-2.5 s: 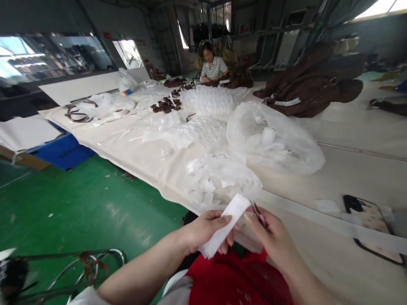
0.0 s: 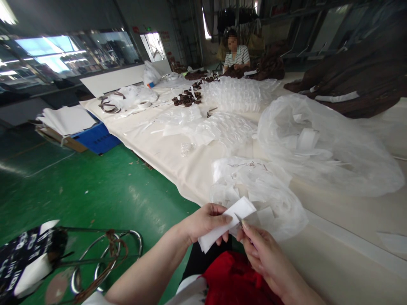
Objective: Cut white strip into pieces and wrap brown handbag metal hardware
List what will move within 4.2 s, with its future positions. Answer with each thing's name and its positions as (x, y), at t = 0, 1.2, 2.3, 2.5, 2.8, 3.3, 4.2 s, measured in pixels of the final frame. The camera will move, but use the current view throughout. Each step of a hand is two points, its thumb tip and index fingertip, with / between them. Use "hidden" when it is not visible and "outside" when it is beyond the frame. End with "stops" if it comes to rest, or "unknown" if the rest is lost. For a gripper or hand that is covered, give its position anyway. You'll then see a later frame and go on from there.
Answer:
stack of white strips: (227, 224) (218, 231) (228, 212) (226, 209) (229, 211) (231, 218) (231, 221)
left hand: (235, 219)/(234, 228) (236, 225)/(234, 233) (228, 214)/(226, 226) (227, 209)/(225, 220) (230, 214)/(227, 225) (232, 219)/(231, 230) (234, 221)/(233, 233)

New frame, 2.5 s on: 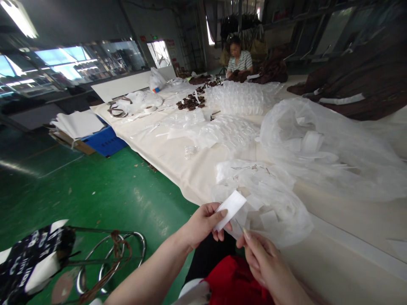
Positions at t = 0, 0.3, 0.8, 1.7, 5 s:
stack of white strips: (229, 211) (232, 214) (234, 221) (234, 223) hidden
left hand: (231, 211)/(228, 223) (233, 216)/(230, 227) (235, 222)/(234, 233) (237, 224)/(237, 236) unknown
right hand: (247, 230)/(243, 249) (244, 227)/(241, 247) (243, 229)/(242, 249) (240, 224)/(240, 244) unknown

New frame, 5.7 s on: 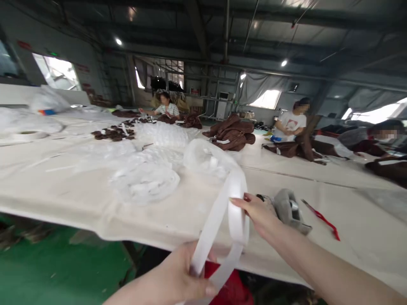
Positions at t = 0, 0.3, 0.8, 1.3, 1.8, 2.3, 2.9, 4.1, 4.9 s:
roll of white strip: (238, 208) (224, 207) (234, 214) (233, 211) (229, 210) (228, 213) (223, 215) (219, 212) (215, 210)
left hand: (218, 289)/(213, 265) outside (149, 241)/(148, 246) (198, 208)/(201, 208) (189, 205)/(186, 196) (192, 221)/(195, 210) (180, 209)/(183, 207) (186, 231)/(190, 222) (172, 229)/(182, 222)
right hand: (231, 200)/(232, 198) (217, 198)/(222, 195) (226, 202)/(230, 205) (217, 215)/(225, 200) (211, 227)/(219, 205) (214, 231)/(219, 215) (236, 242)/(221, 219) (198, 229)/(210, 209) (226, 237)/(215, 214)

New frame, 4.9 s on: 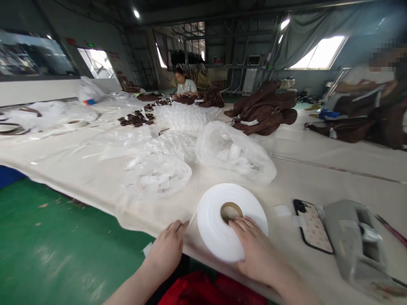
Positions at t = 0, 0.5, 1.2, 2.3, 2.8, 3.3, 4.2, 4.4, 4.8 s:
red thread snips: (392, 231) (392, 231) (392, 231) (392, 231) (392, 231) outside (270, 252) (267, 249) (265, 249)
roll of white strip: (232, 219) (223, 213) (227, 218) hidden hidden (230, 218) (231, 217) (231, 219) (234, 219)
left hand: (179, 238)/(192, 227) (181, 249)/(191, 231) (189, 252)/(193, 235) unknown
right hand: (245, 263)/(232, 224) (216, 250)/(214, 212) (200, 239)/(215, 217) (394, 254)/(383, 243) (387, 230)/(381, 215) outside (291, 263)/(291, 244) (275, 252)/(278, 242) (287, 247)/(281, 236)

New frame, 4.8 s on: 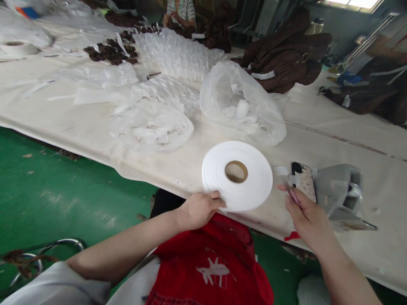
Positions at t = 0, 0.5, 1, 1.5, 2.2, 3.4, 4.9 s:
red thread snips: (294, 197) (240, 217) (224, 219) (210, 229) (210, 240) (218, 242) (221, 243)
roll of white strip: (237, 175) (239, 179) (239, 181) (236, 185) (238, 188) (241, 191) (241, 192)
left hand: (216, 208)/(224, 208) (218, 211)/(224, 212) (217, 214)/(223, 214) (221, 219)/(220, 221) (220, 224)/(221, 225) (216, 218)/(227, 217) (213, 217)/(226, 220)
right hand: (287, 197)/(280, 189) (242, 218)/(248, 223) (235, 216)/(242, 220) (232, 223)/(237, 226) (233, 226)/(238, 232) (228, 227)/(237, 221) (230, 229)/(238, 228)

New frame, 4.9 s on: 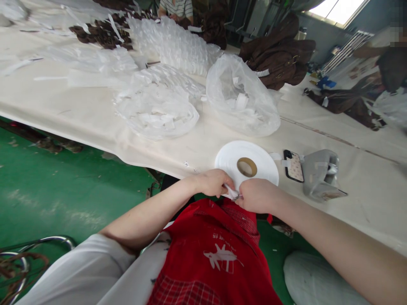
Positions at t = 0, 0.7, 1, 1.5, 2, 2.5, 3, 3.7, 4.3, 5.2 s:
red thread snips: (240, 197) (244, 204) (241, 200) (237, 198) (234, 196) (240, 202) (237, 200) (245, 214) (275, 198) (301, 214)
left hand: (223, 191)/(234, 194) (221, 192)/(231, 195) (218, 192)/(231, 196) (220, 192)/(231, 196) (220, 193)/(232, 198) (219, 194)/(230, 197) (218, 194)/(230, 197) (226, 193)/(236, 197) (226, 200)/(234, 201) (222, 202)/(231, 202)
right hand: (239, 199)/(245, 199) (247, 207)/(254, 211) (243, 202)/(249, 207) (241, 201)/(246, 205) (237, 199)/(239, 201) (244, 205)/(248, 210) (241, 203)/(245, 208) (249, 215)/(250, 224) (275, 200)/(267, 205) (295, 212)/(291, 221)

